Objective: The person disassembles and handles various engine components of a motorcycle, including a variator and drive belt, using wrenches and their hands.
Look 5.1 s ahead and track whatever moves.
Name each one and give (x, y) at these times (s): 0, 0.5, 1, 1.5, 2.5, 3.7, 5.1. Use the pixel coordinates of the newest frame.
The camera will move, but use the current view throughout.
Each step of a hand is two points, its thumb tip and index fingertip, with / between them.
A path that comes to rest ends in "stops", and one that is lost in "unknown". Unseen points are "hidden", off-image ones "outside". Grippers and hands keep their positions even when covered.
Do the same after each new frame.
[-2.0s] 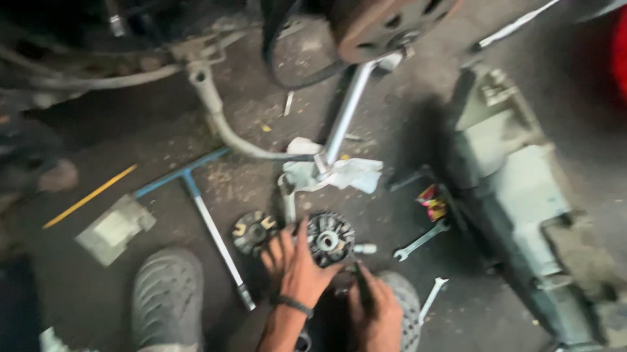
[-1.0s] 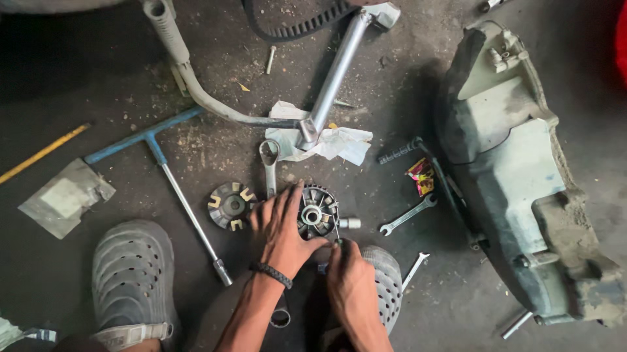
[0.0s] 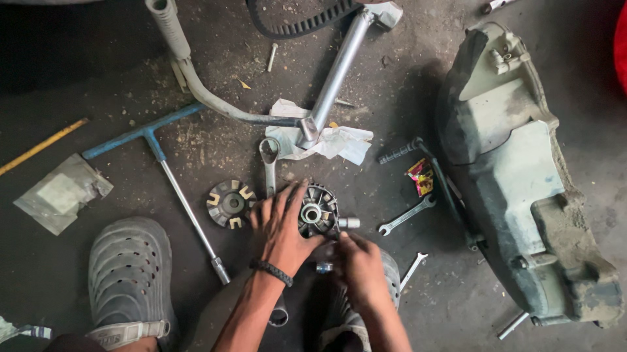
green-handled screwdriver: (341, 236) (346, 231) (345, 231) (355, 225) (346, 219) (349, 224) (356, 202)
left hand: (322, 241)/(304, 183) (326, 238)/(303, 181) (326, 237)/(302, 180) (321, 239)/(297, 175) (324, 234)/(295, 169) (322, 200)/(321, 197) (299, 196)/(293, 173)
right hand: (344, 232)/(332, 242) (349, 233)/(349, 229) (351, 226)/(343, 234) (354, 222)/(351, 226) (345, 224)/(342, 216) (347, 227)/(351, 219) (317, 204)/(324, 200)

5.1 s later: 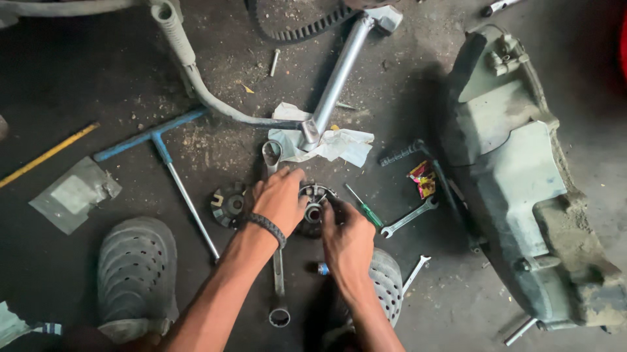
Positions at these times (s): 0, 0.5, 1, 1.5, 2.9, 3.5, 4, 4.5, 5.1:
green-handled screwdriver: (365, 208) (365, 208) (365, 208) (365, 208) (322, 211) (325, 203) (340, 206) (346, 227) (348, 224)
round finned variator pulley: (315, 211) (307, 205) (304, 206) (317, 199) (312, 209) (310, 205) (305, 209) stops
left hand: (308, 196)/(302, 173) (297, 200)/(292, 184) (288, 202)/(293, 190) (303, 192)/(301, 184) (303, 198)/(309, 182) (308, 193)/(307, 179) (287, 181)/(283, 168) (289, 209)/(288, 194) (286, 209)/(290, 193)
right hand: (327, 203)/(332, 200) (312, 195)/(315, 187) (315, 193)/(321, 196) (326, 193)/(331, 183) (320, 228)/(322, 210) (322, 221)/(326, 204) (341, 217)/(347, 204) (345, 235)/(354, 226) (346, 233)/(354, 223)

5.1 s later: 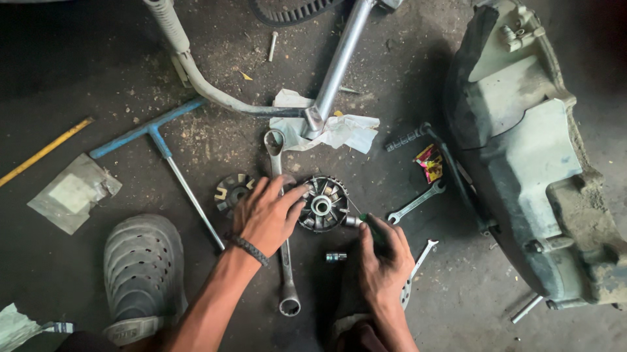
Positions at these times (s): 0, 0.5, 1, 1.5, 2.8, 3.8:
green-handled screwdriver: (366, 219) (366, 218) (366, 218) (368, 217) (328, 210) (332, 204)
left hand: (301, 203)/(305, 186) (307, 203)/(302, 193) (296, 201)/(306, 185) (295, 195)/(307, 184) (308, 187)/(310, 177) (309, 187)/(314, 178)
right hand: (363, 226)/(371, 216) (364, 226)/(372, 216) (366, 226)/(374, 217) (367, 226)/(375, 216) (320, 213)/(332, 217) (341, 205)/(338, 215)

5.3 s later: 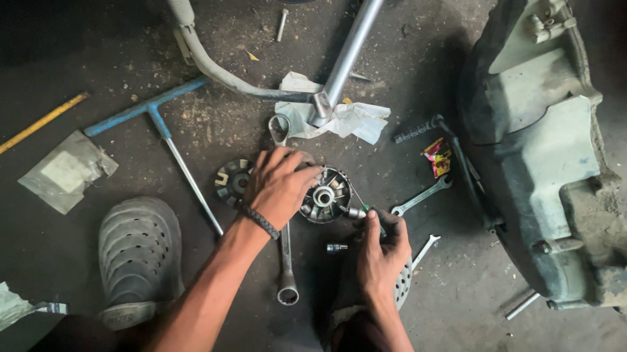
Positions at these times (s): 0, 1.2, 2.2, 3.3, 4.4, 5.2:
green-handled screwdriver: (365, 207) (363, 209) (365, 207) (364, 210) (369, 227) (338, 240)
left hand: (314, 181)/(319, 166) (315, 175)/(318, 157) (315, 163)/(326, 151) (309, 197)/(306, 185) (302, 208)/(298, 176) (298, 212)/(302, 200)
right hand: (373, 216)/(372, 216) (368, 216)/(368, 216) (371, 214)/(369, 214) (370, 216)/(368, 217) (372, 224)/(373, 229) (331, 239)/(342, 238)

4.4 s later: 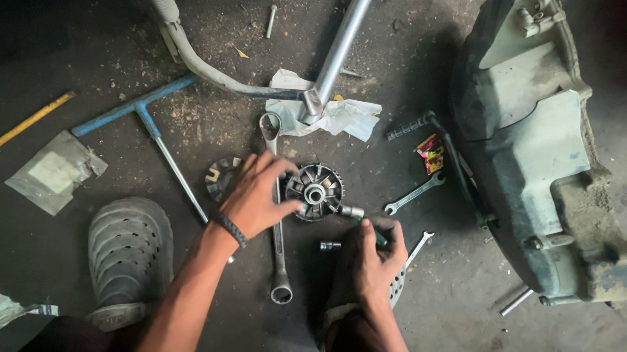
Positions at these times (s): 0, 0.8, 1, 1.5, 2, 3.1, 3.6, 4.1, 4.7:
green-handled screwdriver: (364, 225) (333, 239) (320, 244) (302, 234) (299, 232) (306, 234) (339, 243) stops
left hand: (297, 208)/(292, 175) (293, 211)/(297, 199) (293, 210)/(297, 199) (285, 212)/(296, 199) (284, 213)/(292, 201) (294, 218)/(297, 203) (298, 222)/(304, 207) (299, 227)/(302, 208) (304, 227)/(302, 208)
right hand: (367, 223)/(368, 227) (326, 238)/(337, 237) (315, 250)/(325, 241) (296, 250)/(311, 236) (308, 263)/(301, 232) (313, 266)/(308, 239) (331, 260)/(331, 249) stops

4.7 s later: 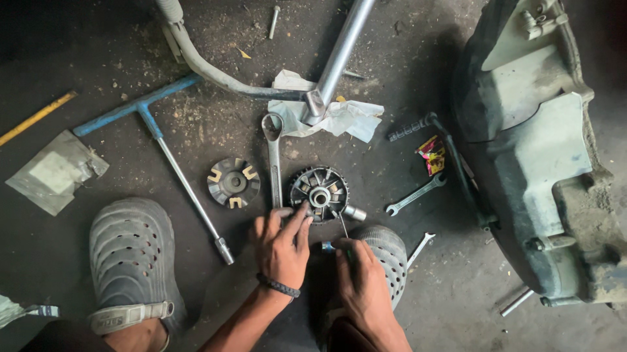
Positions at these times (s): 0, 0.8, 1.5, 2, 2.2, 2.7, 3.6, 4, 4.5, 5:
green-handled screwdriver: (348, 241) (351, 238) (394, 246) (373, 179) stops
metal ramp plate with three slide guides: (234, 183) (234, 183) (234, 183) (234, 183) (234, 183) (241, 169) (302, 208) (309, 198) (314, 196) (313, 190)
round finned variator pulley: (319, 195) (323, 197) (284, 186) stops
left hand: (310, 221)/(307, 203) (320, 215)/(310, 204) (321, 237)/(310, 229) (184, 347)/(203, 321) (194, 295)/(209, 251) (252, 189)/(237, 129) (301, 237)/(294, 187) (300, 204)/(295, 186) (303, 209)/(297, 200) (306, 206)/(301, 201)
right hand: (339, 254)/(339, 244) (345, 253)/(344, 242) (385, 242)/(392, 228) (400, 250)/(409, 224) (386, 241)/(394, 224) (349, 226)/(355, 210) (318, 212)/(321, 192) (326, 207)/(335, 188) (325, 196)/(333, 175) (325, 188)/(333, 165)

